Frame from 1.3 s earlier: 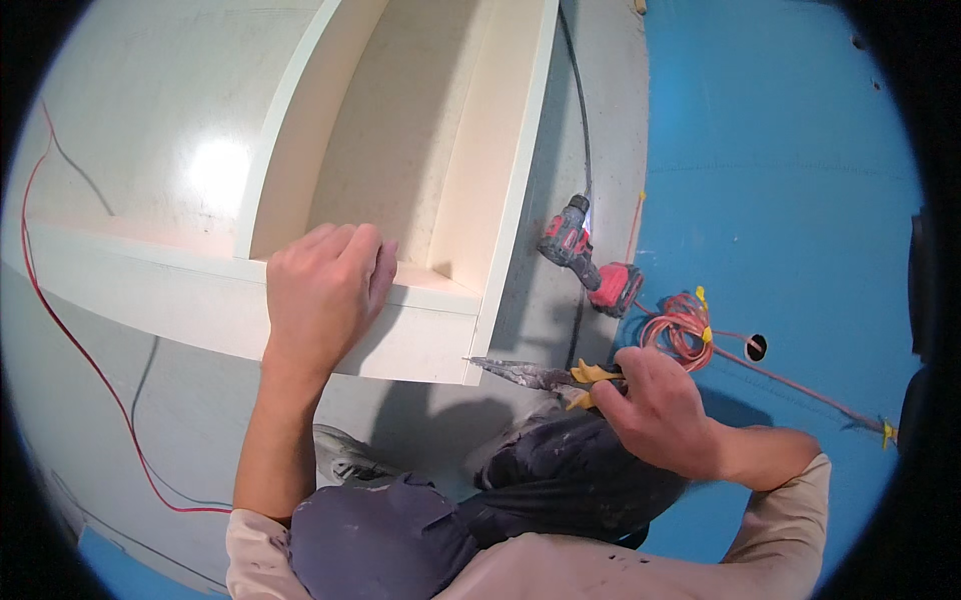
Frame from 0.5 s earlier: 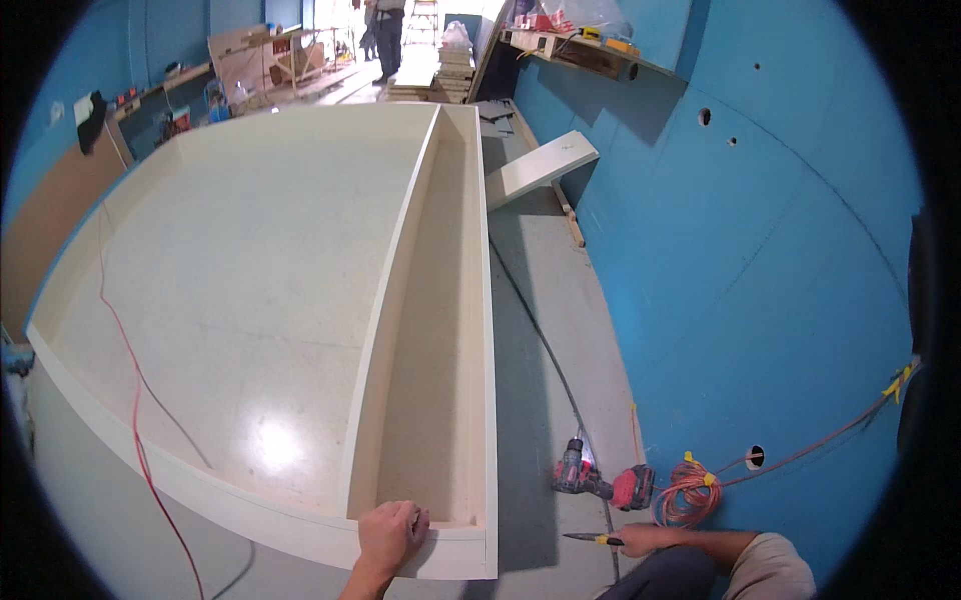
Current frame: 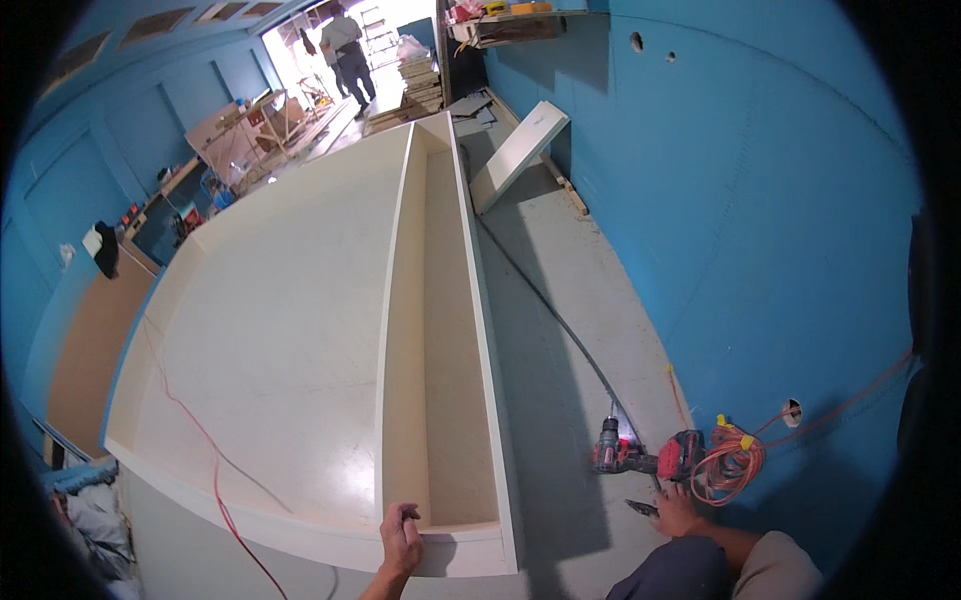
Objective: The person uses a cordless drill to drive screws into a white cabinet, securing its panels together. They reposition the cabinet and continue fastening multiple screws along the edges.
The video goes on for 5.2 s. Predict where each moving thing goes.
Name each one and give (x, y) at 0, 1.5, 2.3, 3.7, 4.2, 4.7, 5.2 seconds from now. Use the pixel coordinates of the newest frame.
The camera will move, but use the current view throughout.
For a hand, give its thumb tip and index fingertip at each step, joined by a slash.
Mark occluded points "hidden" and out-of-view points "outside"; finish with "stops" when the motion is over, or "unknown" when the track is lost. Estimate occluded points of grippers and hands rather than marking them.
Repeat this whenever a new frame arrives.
red and grey cordless drill: (640, 460) (622, 537) (628, 524) (614, 528) stops
left hand: (408, 516)/(413, 508) (530, 520)/(545, 524) (578, 552)/(576, 548) (413, 527)/(411, 528) stops
right hand: (657, 517)/(659, 501) (615, 565)/(609, 546) (627, 547)/(613, 537) (625, 534)/(606, 536) stops

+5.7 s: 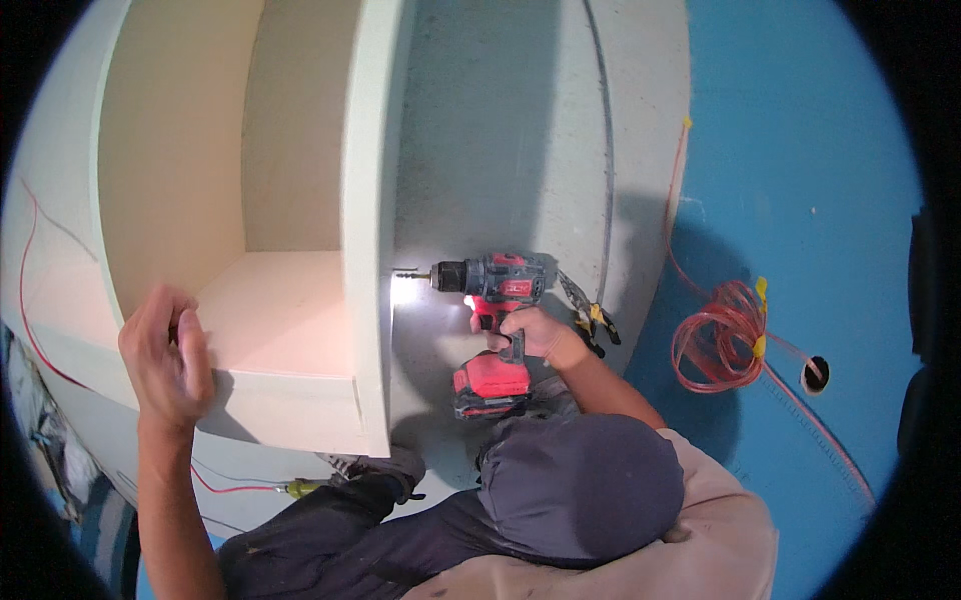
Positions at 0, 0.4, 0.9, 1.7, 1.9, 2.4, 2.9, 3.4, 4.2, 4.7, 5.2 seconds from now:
red and grey cordless drill: (497, 312) (508, 308) (505, 306) (519, 313) (523, 307) (521, 303) (520, 305) (519, 303) (514, 314) (519, 316) (514, 305)
left hand: (185, 318)/(182, 323) (168, 309)/(172, 318) (163, 309)/(167, 315) (188, 322)/(189, 326) (189, 322)/(188, 327) (188, 321)/(189, 326) (186, 322)/(189, 321) (176, 312)/(184, 315) (179, 316)/(186, 318) (196, 331)/(199, 328) (210, 332)/(210, 323)
right hand: (507, 329)/(475, 309) (521, 322)/(486, 303) (515, 324)/(481, 303) (525, 329)/(491, 304) (529, 325)/(495, 300) (529, 323)/(496, 300) (527, 328)/(495, 305) (524, 325)/(487, 301) (519, 334)/(482, 304) (523, 343)/(485, 318) (517, 336)/(485, 313)

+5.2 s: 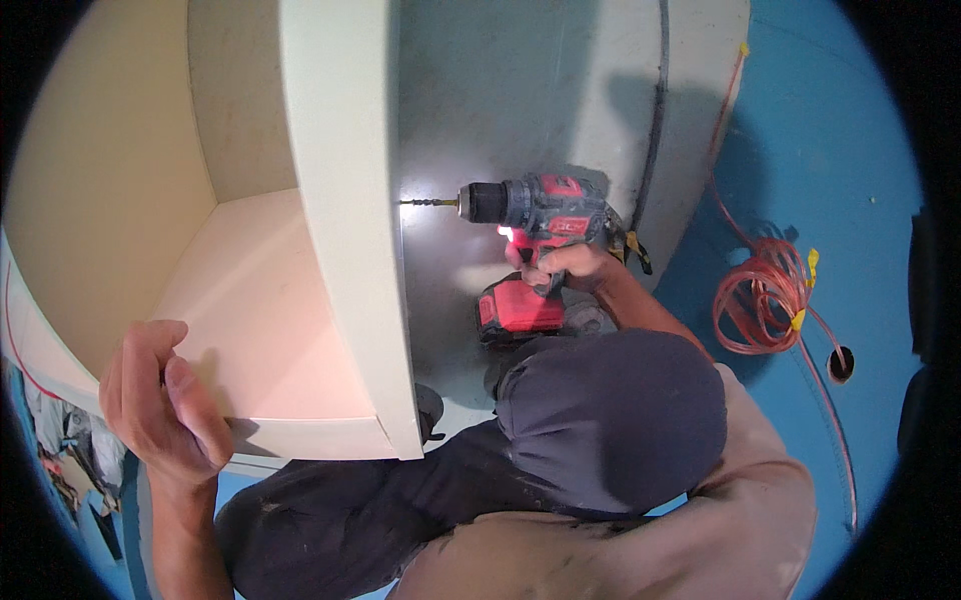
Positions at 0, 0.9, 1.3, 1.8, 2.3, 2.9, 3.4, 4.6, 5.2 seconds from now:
red and grey cordless drill: (541, 237) (553, 243) (552, 244) (548, 238) (536, 239) (524, 258) (585, 294) (584, 356) (571, 356)
left hand: (177, 366)/(176, 348) (188, 369)/(182, 348) (186, 363)/(179, 337) (188, 381)/(179, 358) (186, 374)/(177, 360) (188, 350)/(184, 352) (146, 312)/(153, 313) (292, 406)/(298, 382) (249, 393)/(262, 383)
right hand: (544, 275)/(505, 245) (548, 283)/(511, 256) (544, 279)/(508, 254) (543, 278)/(508, 258) (540, 280)/(498, 255) (536, 268)/(490, 236) (551, 290)/(527, 256) (569, 288)/(530, 276) (571, 343)/(564, 292)

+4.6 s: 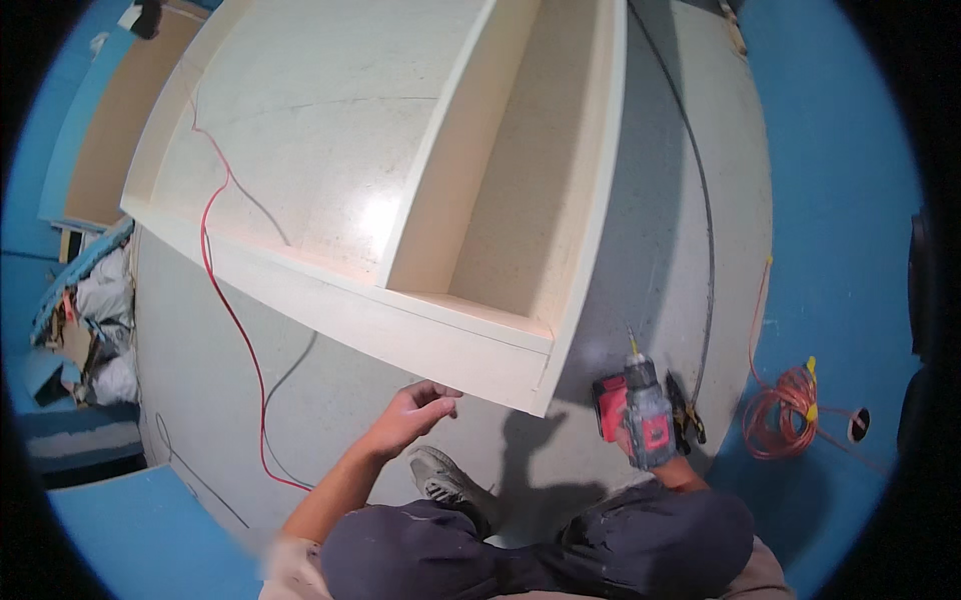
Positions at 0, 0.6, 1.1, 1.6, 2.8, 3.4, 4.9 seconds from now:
red and grey cordless drill: (641, 414) (633, 431) (618, 434) (618, 434) (646, 399) hidden hidden
yellow-handled snips: (685, 414) (685, 414) (685, 414) (650, 362) hidden hidden hidden
left hand: (445, 400)/(448, 401) (410, 387)/(414, 396) (444, 445)/(449, 447) (427, 431)/(433, 433) (434, 435)/(439, 434) outside unknown
right hand: (636, 400)/(613, 398) (633, 460)/(633, 416) (667, 412)/(682, 390) (647, 383)/(657, 369) (632, 417)/(633, 407) outside unknown

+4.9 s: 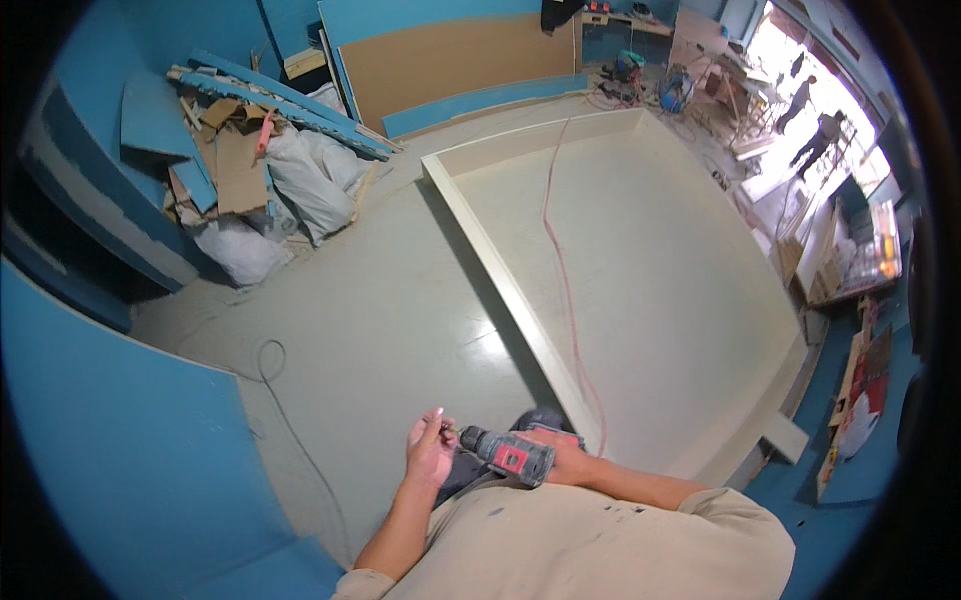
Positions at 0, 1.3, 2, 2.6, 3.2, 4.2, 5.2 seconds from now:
red and grey cordless drill: (518, 454) (358, 42) (425, 17) (447, 9) (413, 78) (425, 137) (426, 138)
long brass screw: (444, 429) (338, 59) (420, 32) (482, 19) (435, 111) (438, 161) (439, 162)
left hand: (438, 415)/(440, 414) (342, 63)/(347, 64) (430, 14)/(430, 19) (476, 18)/(474, 23) (450, 100)/(452, 106) (444, 160)/(450, 162) (450, 163)/(449, 168)
right hand: (520, 477)/(510, 437) (353, 69)/(355, 61) (418, 25)/(428, 19) (447, 17)/(453, 19) (419, 79)/(416, 88) (435, 139)/(434, 148) (438, 139)/(436, 145)

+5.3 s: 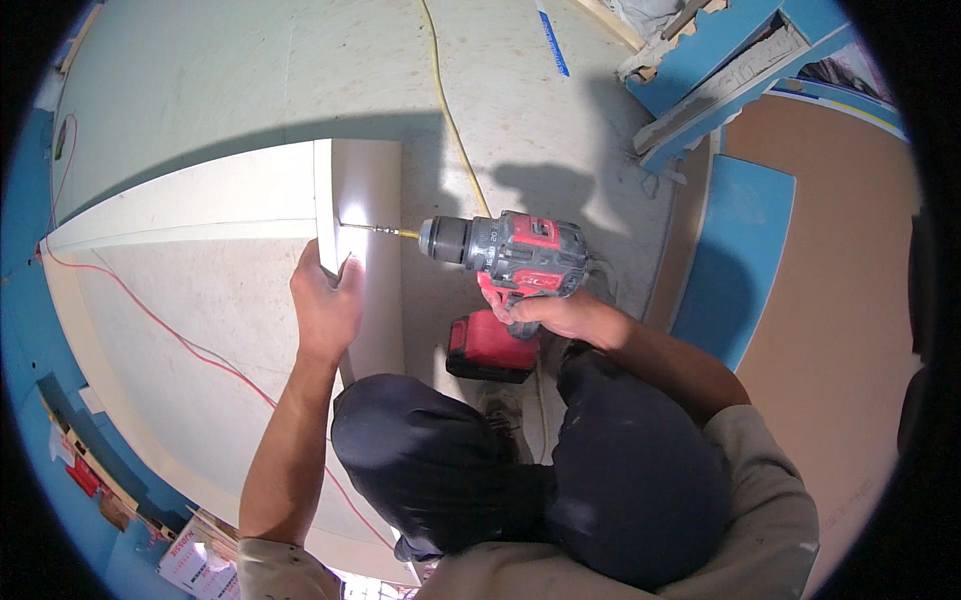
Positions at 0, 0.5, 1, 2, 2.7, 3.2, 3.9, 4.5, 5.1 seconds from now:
red and grey cordless drill: (514, 270) (506, 264) (497, 259) (487, 255) (479, 251) (479, 247) (482, 253) (510, 185) (430, 439)
left hand: (349, 262)/(343, 247) (356, 260)/(348, 244) (355, 265)/(347, 241) (356, 269)/(348, 241) (353, 265)/(345, 241) (350, 262)/(340, 244) (343, 250)/(333, 252) (359, 228)/(347, 263) outside/(483, 590)
right hand: (507, 318)/(484, 286) (502, 308)/(478, 281) (494, 302)/(470, 276) (487, 301)/(461, 274) (483, 303)/(462, 278) (479, 296)/(460, 275) (489, 297)/(467, 265) (529, 220)/(513, 170) (824, 432)/(818, 411)

